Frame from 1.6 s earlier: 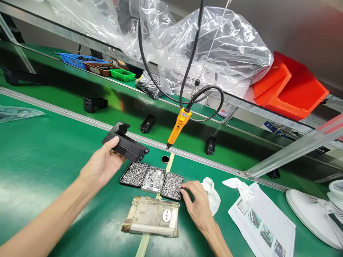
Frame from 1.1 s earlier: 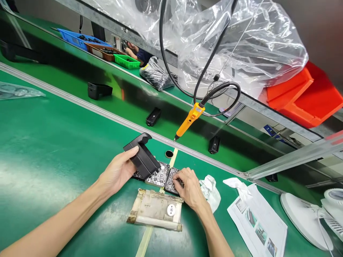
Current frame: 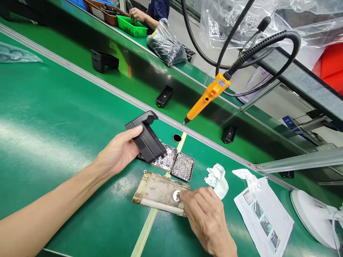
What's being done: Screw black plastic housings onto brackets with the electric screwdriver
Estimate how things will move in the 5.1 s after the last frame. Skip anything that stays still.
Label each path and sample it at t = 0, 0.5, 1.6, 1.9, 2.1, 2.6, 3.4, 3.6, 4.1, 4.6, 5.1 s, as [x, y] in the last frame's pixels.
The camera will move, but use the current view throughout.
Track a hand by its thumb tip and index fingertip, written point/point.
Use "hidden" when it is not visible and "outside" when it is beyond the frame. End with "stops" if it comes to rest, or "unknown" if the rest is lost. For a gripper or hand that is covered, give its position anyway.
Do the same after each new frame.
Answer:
black plastic housing: [146, 138] [147, 138] [140, 143] [142, 149] [143, 149] [141, 149] [139, 144] [138, 144] [140, 149] [189, 181] [178, 196]
orange electric screwdriver: [208, 97] [208, 97] [206, 102] [222, 126] [226, 143] [220, 131] [203, 103] stops
left hand: [142, 126]/[150, 124] [143, 128]/[149, 130] [140, 126]/[152, 132] [143, 129]/[155, 137] [145, 132]/[157, 140] [144, 131]/[155, 137] [139, 124]/[152, 133] [139, 124]/[152, 132] [143, 131]/[155, 136] [188, 201]/[199, 159] [168, 202]/[183, 184]
right hand: [188, 202]/[180, 196] [185, 200]/[178, 196] [196, 100]/[203, 95] [204, 123]/[209, 119] [210, 133]/[208, 137] [204, 125]/[205, 124] [168, 153]/[165, 152] [168, 153]/[166, 153] [172, 153]/[168, 154] [192, 192]/[203, 164] [190, 212]/[197, 189]

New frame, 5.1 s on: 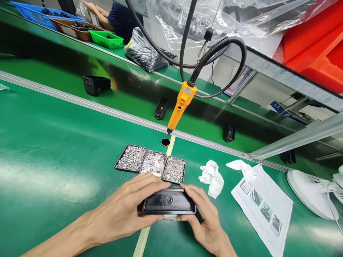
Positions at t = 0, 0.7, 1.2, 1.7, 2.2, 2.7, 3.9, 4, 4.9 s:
orange electric screwdriver: [181, 106] [181, 106] [181, 106] [181, 106] [181, 106] [181, 106] [181, 106] [181, 106] [231, 139]
small metal washer: hidden hidden hidden hidden [146, 171] [163, 198] [170, 200] stops
left hand: [159, 210]/[172, 188] [155, 207]/[169, 185] [155, 163]/[154, 168] [155, 159]/[153, 164] [157, 171]/[154, 180] [153, 204]/[164, 200] [134, 156]/[133, 163] [135, 155]/[134, 162] [159, 174]/[161, 172]
right hand: [185, 215]/[186, 190] [192, 218]/[185, 192] [204, 195]/[195, 183] [199, 189]/[192, 183] [197, 186]/[191, 182] [196, 186]/[189, 181] [199, 164]/[198, 161] [195, 144]/[200, 136] [222, 127]/[212, 128]

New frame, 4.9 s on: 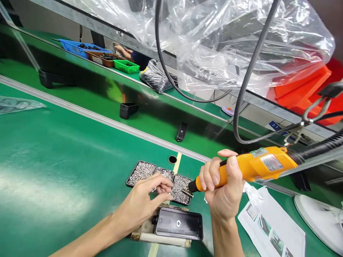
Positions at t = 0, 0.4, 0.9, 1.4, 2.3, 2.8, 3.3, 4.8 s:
orange electric screwdriver: [241, 169] [241, 175] [226, 176] [223, 174] [192, 136] [189, 137] [191, 137] [202, 137]
left hand: [169, 194]/[171, 192] [173, 199]/[175, 196] [168, 196]/[173, 196] [170, 199]/[178, 196] unknown
right hand: [231, 156]/[223, 156] [224, 162]/[216, 163] [203, 164]/[199, 166] [205, 164]/[201, 166] [182, 131]/[184, 135] [180, 131]/[182, 136] [181, 131]/[183, 135] [191, 129]/[193, 133]

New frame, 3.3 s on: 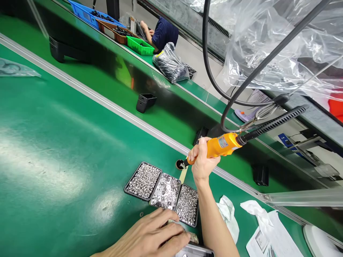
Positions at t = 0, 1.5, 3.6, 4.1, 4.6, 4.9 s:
black plastic housing: hidden outside hidden hidden hidden [163, 193]
orange electric screwdriver: [215, 148] [231, 152] hidden hidden [227, 141] [227, 141]
crumpled white wiping cloth: [228, 217] [228, 217] [228, 217] [225, 216] [202, 213] [179, 198]
right hand: [203, 138]/[203, 143] [222, 140]/[219, 144] unknown

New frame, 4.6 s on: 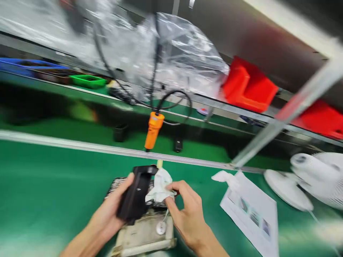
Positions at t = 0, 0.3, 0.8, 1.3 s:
crumpled white wiping cloth: [160, 187] [139, 184] [133, 193] [137, 190]
right hand: [170, 193]/[165, 187] [139, 193]/[130, 197] [138, 192]/[129, 197] [141, 192]/[133, 197]

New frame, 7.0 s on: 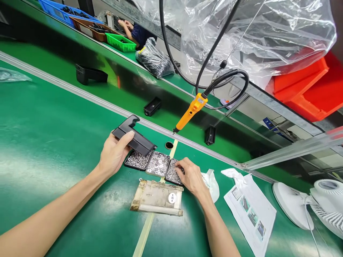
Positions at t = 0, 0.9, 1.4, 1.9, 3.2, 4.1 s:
black plastic housing: [133, 137] [135, 142] [135, 142] hidden [182, 191] [172, 198]
left hand: [133, 131]/[131, 128] [135, 137]/[129, 133] [136, 138]/[131, 135] unknown
right hand: [177, 168]/[175, 166] [178, 204]/[173, 199] [178, 201]/[173, 197] [183, 196]/[178, 194] [192, 200]/[194, 180] [181, 214]/[183, 189]

